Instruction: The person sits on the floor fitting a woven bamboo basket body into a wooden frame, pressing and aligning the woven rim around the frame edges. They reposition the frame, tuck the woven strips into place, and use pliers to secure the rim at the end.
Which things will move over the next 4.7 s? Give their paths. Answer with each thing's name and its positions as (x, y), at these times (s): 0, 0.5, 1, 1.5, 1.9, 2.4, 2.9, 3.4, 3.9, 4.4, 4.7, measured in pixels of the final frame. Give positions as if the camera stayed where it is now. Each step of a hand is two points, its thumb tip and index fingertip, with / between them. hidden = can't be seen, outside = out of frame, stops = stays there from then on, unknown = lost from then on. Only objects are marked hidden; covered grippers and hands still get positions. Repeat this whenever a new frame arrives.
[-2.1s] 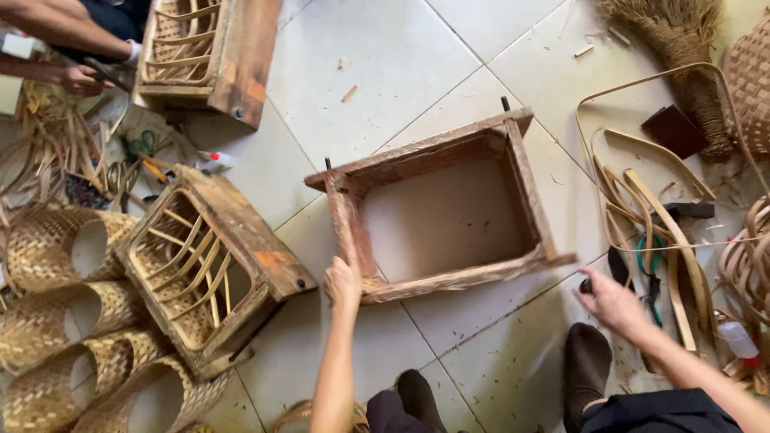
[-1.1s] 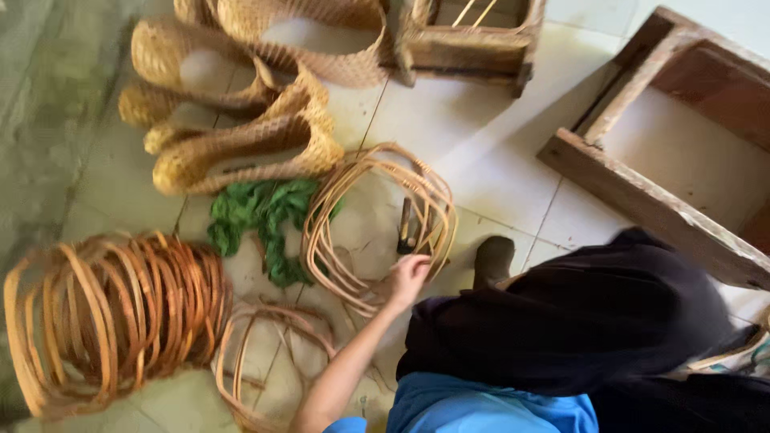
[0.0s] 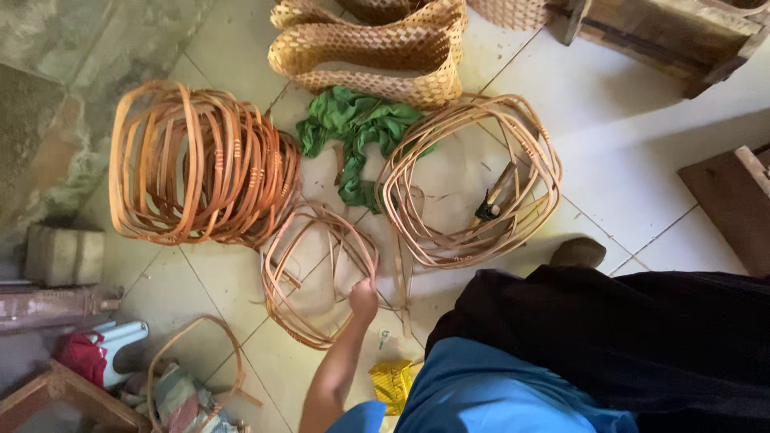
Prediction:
rectangular wooden mold frame: (734, 204) (734, 204) (734, 204) (734, 204) (734, 204) (734, 204) (734, 204) outside outside outside (766, 296)
bent bamboo rim hoop: (319, 277) (466, 142) (528, 134) outside outside outside outside outside outside outside outside
bent bamboo rim hoop: (320, 279) (467, 149) (491, 163) stops
left hand: (376, 271)/(374, 280) (440, 248)/(448, 240) (472, 222)/(480, 217) (673, 204)/(687, 198) outside (738, 253)/outside (718, 256)/(752, 229) (673, 278)/(683, 251) (672, 278)/(682, 252) (578, 290)/(588, 267) (609, 299)/(619, 275)
right hand: (674, 314)/(681, 304) (742, 317)/(736, 305) outside outside outside outside outside outside outside outside outside

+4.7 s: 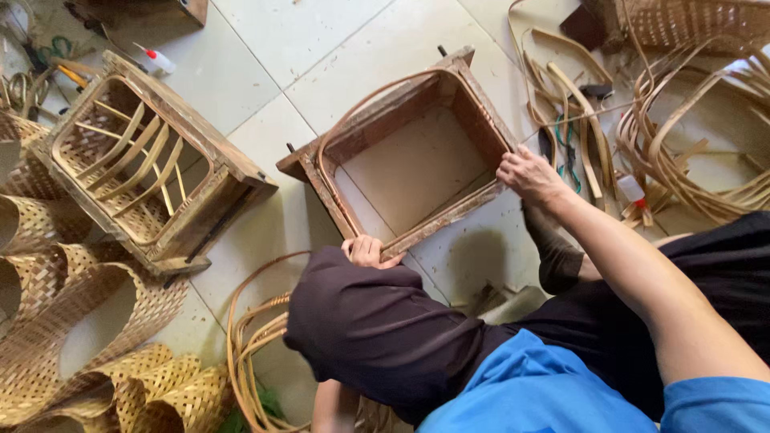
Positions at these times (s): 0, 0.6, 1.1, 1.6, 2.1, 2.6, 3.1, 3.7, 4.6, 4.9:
rectangular wooden mold frame: (403, 162) (399, 166) (398, 166) (404, 167) (404, 167) (404, 167) (404, 167) (412, 165) (414, 183) (410, 181)
bent bamboo rim hoop: (409, 160) (405, 165) (403, 166) (407, 169) (405, 169) (409, 171) (410, 171) (413, 165) (414, 186) (415, 187)
left hand: (403, 260)/(382, 252) (401, 264)/(380, 253) (398, 261)/(378, 251) (325, 186)/(315, 194) (373, 127)/(373, 119) (392, 134)/(379, 132) (386, 117)/(368, 99) (397, 268)/(381, 253) (324, 230)/(316, 212) (318, 221)/(316, 210)
right hand: (506, 177)/(504, 172) (503, 200)/(500, 187) (382, 111)/(362, 105) (391, 128)/(375, 121) (393, 128)/(382, 120) (470, 104)/(460, 71) (472, 97)/(461, 62) (582, 148)/(566, 133) (479, 141)/(477, 133) (496, 140)/(489, 129)

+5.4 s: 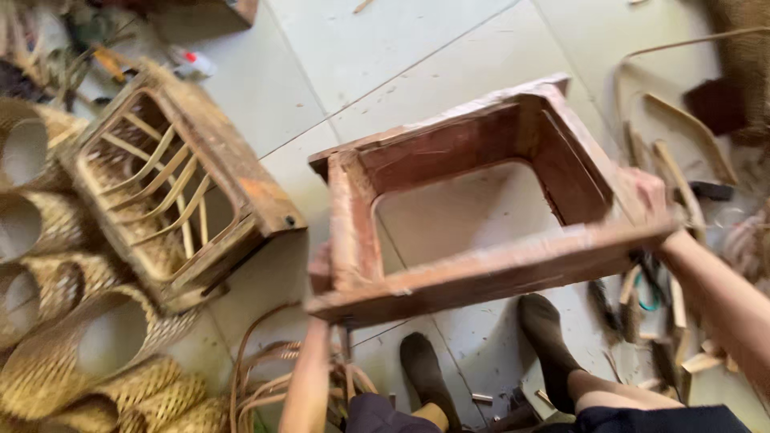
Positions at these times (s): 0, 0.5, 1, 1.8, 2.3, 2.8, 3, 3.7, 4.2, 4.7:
rectangular wooden mold frame: (481, 210) (465, 227) (459, 245) stops
bent bamboo rim hoop: (289, 367) (289, 367) (299, 379) (422, 185) (487, 194) (470, 194) (466, 192) (467, 214) (475, 211) (463, 217)
left hand: (343, 258)/(338, 242) (349, 261)/(348, 244) (358, 418)/(346, 407) (381, 318)/(388, 305) (417, 290)/(410, 279) (420, 314)/(405, 289) (420, 314)/(404, 292) (415, 315)/(403, 295) (425, 306)/(407, 290) (423, 329)/(403, 312)
right hand: (607, 201)/(601, 180) (598, 208)/(587, 188) (619, 219)/(614, 202) (564, 201)/(550, 182) (595, 241)/(610, 207) (572, 233)/(588, 195) (570, 228)/(586, 191) (578, 287)/(573, 261) (581, 278)/(576, 262) (548, 283)/(560, 262)

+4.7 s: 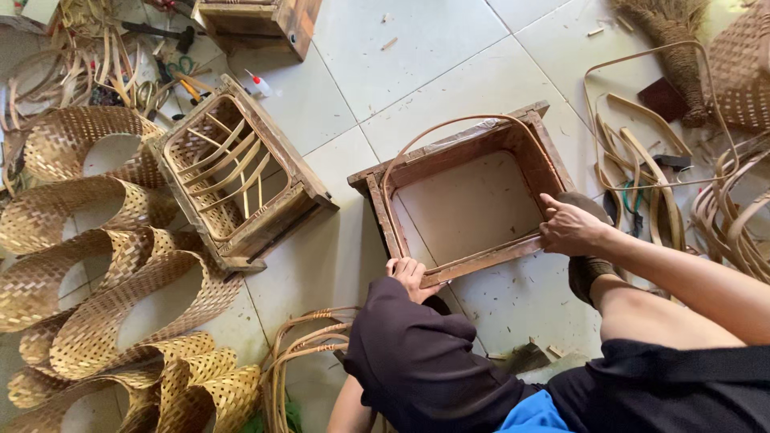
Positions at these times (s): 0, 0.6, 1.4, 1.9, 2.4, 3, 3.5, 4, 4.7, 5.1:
bent bamboo rim hoop: (469, 195) (467, 199) (471, 201) (472, 203) (467, 205) (467, 207) (468, 207) (473, 204) (472, 202) (470, 210)
left hand: (439, 290)/(422, 275) (438, 295)/(421, 282) (383, 201)/(369, 203) (416, 184)/(417, 176) (457, 175)/(452, 171) (468, 169)/(458, 164) (465, 169)/(458, 163) (475, 180)/(444, 164) (469, 175)/(450, 155) (487, 312)/(484, 282)
right hand: (545, 253)/(554, 235) (486, 145)/(465, 135) (465, 175)/(449, 162) (467, 174)/(453, 164) (535, 163)/(538, 125) (543, 175)/(546, 143) (586, 250)/(556, 228) (478, 291)/(463, 289) (476, 296)/(460, 285) (519, 298)/(490, 269)

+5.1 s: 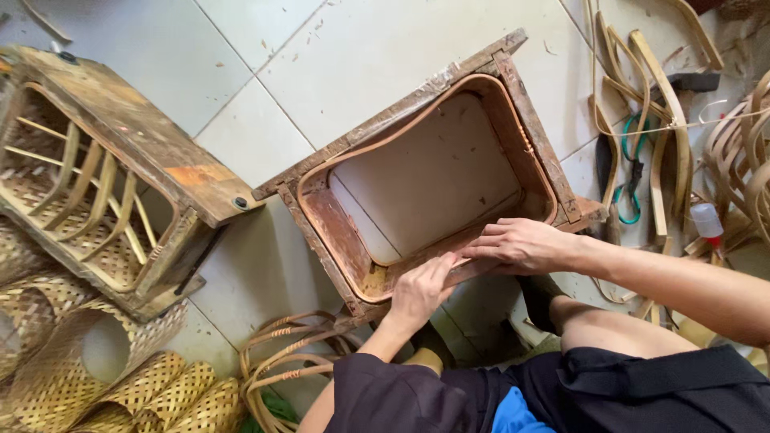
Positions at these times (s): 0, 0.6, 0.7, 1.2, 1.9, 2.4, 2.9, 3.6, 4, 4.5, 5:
bent bamboo rim hoop: (426, 186) (422, 189) (422, 188) (419, 171) (411, 174) stops
woven bamboo basket body: (199, 409) (199, 409) (199, 409) (199, 409) (199, 409) outside (189, 313) (408, 136) (415, 150) (397, 163) (391, 121)
woven bamboo basket body: hidden hidden hidden hidden outside outside outside (188, 397) stops
left hand: (459, 293)/(453, 253) (440, 110)/(404, 94) (439, 111)/(403, 97) (441, 86)/(420, 68) (211, 400)/(172, 414) outside (19, 321)/(17, 301) (342, 289)/(362, 197) (352, 200)/(340, 160) (349, 180)/(340, 156) (252, 233)/(169, 228)
right hand: (494, 278)/(458, 250) (451, 270)/(434, 263) (452, 265)/(429, 260) (469, 258)/(435, 242) (468, 159)/(442, 137) (502, 84)/(480, 68) (414, 21)/outside (426, 57)/(418, 43) (393, 141)/(383, 134) (388, 177)/(386, 152) (388, 124)/(383, 117)

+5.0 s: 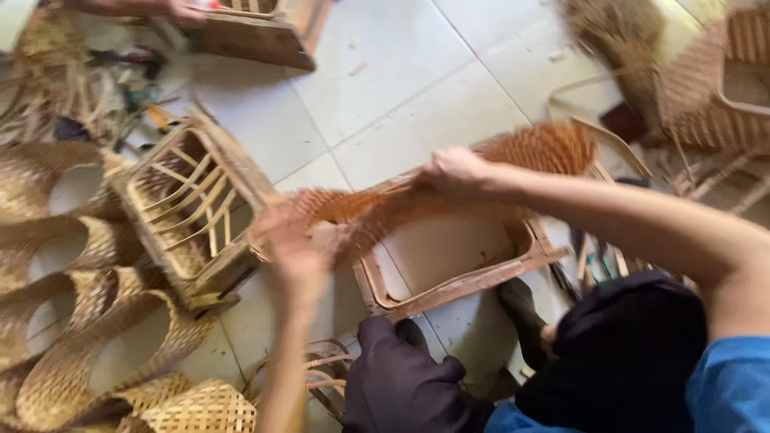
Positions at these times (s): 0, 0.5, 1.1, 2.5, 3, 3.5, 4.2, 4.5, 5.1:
woven bamboo basket body: (421, 198) (399, 252) (450, 243) (451, 247) (444, 251) (441, 253) (450, 257) (438, 264) (439, 270)
left hand: (324, 236)/(281, 217) (255, 312)/(254, 289) (358, 280)/(341, 254) (416, 242)/(417, 233) (428, 243)/(427, 238) (462, 266)/(440, 226) (407, 245)/(387, 209) (477, 304)/(461, 269) (478, 309)/(465, 276)
right hand: (422, 189)/(419, 186) (417, 232)/(407, 228) (466, 221)/(445, 217) (454, 230)/(438, 215) (510, 220)/(501, 202) (512, 225)/(508, 205) (487, 196)/(477, 188) (481, 246)/(476, 237) (495, 168)/(482, 144)

